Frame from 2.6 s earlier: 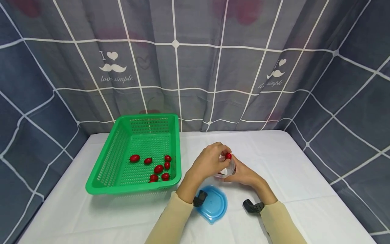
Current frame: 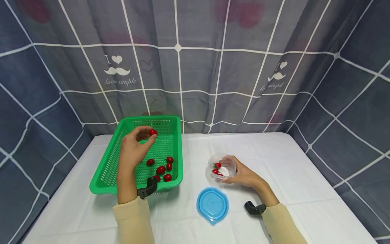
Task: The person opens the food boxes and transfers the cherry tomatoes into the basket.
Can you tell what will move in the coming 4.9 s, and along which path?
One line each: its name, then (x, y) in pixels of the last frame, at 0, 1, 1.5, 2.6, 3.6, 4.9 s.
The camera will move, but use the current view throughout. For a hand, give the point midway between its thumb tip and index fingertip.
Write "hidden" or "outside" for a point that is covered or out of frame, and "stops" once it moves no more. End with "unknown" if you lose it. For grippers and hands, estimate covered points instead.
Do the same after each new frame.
red cherry tomato: (153, 133) (160, 159) stops
left hand: (151, 133) (160, 133) (176, 134) (212, 147) (226, 165) (226, 168)

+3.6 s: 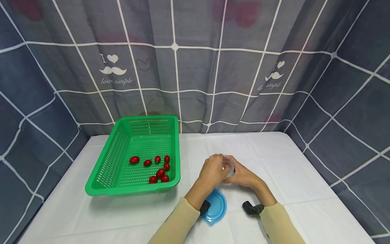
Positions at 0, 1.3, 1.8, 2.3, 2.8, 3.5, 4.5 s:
red cherry tomato: hidden hidden (224, 171) (225, 172) (225, 173) (225, 168) (218, 146)
left hand: (224, 165) (224, 168) (223, 171) (225, 174) (225, 174) (225, 170) (219, 149)

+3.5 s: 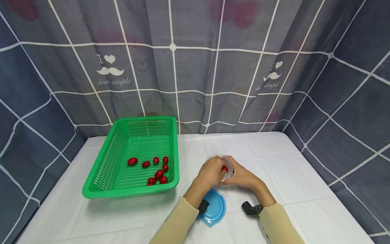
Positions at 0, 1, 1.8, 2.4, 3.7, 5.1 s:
red cherry tomato: (224, 169) (217, 147) (190, 134) (165, 131) (154, 167) (154, 167)
left hand: (224, 171) (218, 149) (190, 136) (163, 132) (153, 132) (201, 142)

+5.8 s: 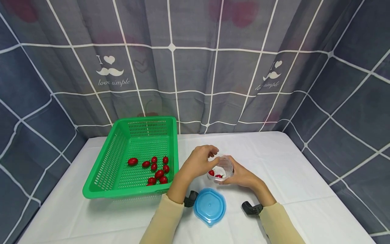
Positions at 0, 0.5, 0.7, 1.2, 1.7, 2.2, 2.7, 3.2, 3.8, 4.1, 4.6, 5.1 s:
red cherry tomato: (219, 176) (219, 176) hidden hidden hidden hidden hidden hidden (224, 161) (226, 157) (220, 195) hidden
left hand: (219, 157) (223, 166) (224, 169) (223, 174) (222, 177) (225, 174) (224, 177) (226, 174) (227, 162) (228, 158) (227, 159) (222, 158)

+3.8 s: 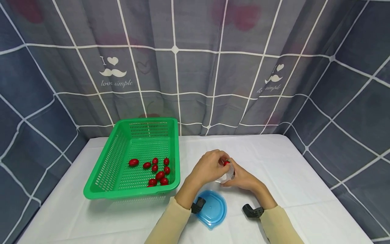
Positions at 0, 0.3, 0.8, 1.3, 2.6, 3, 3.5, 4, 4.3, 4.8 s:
red cherry tomato: (225, 163) (227, 159) (221, 198) hidden hidden hidden hidden hidden hidden hidden
left hand: (228, 164) (230, 160) (228, 161) (224, 160) (216, 155) (217, 159) (220, 169) (222, 173) stops

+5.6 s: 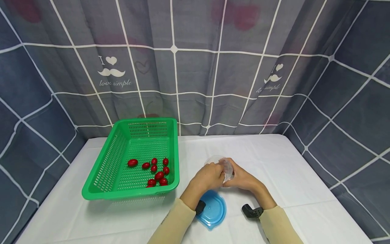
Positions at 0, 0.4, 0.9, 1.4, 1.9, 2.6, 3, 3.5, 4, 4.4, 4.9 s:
red cherry tomato: hidden hidden (225, 173) (225, 174) (225, 169) (224, 156) (214, 149) (195, 143) (178, 139) (166, 138) (158, 139)
left hand: (221, 178) (223, 179) (224, 176) (225, 177) (225, 172) (224, 159) (214, 152) (196, 146) (178, 141) (165, 140) (156, 140)

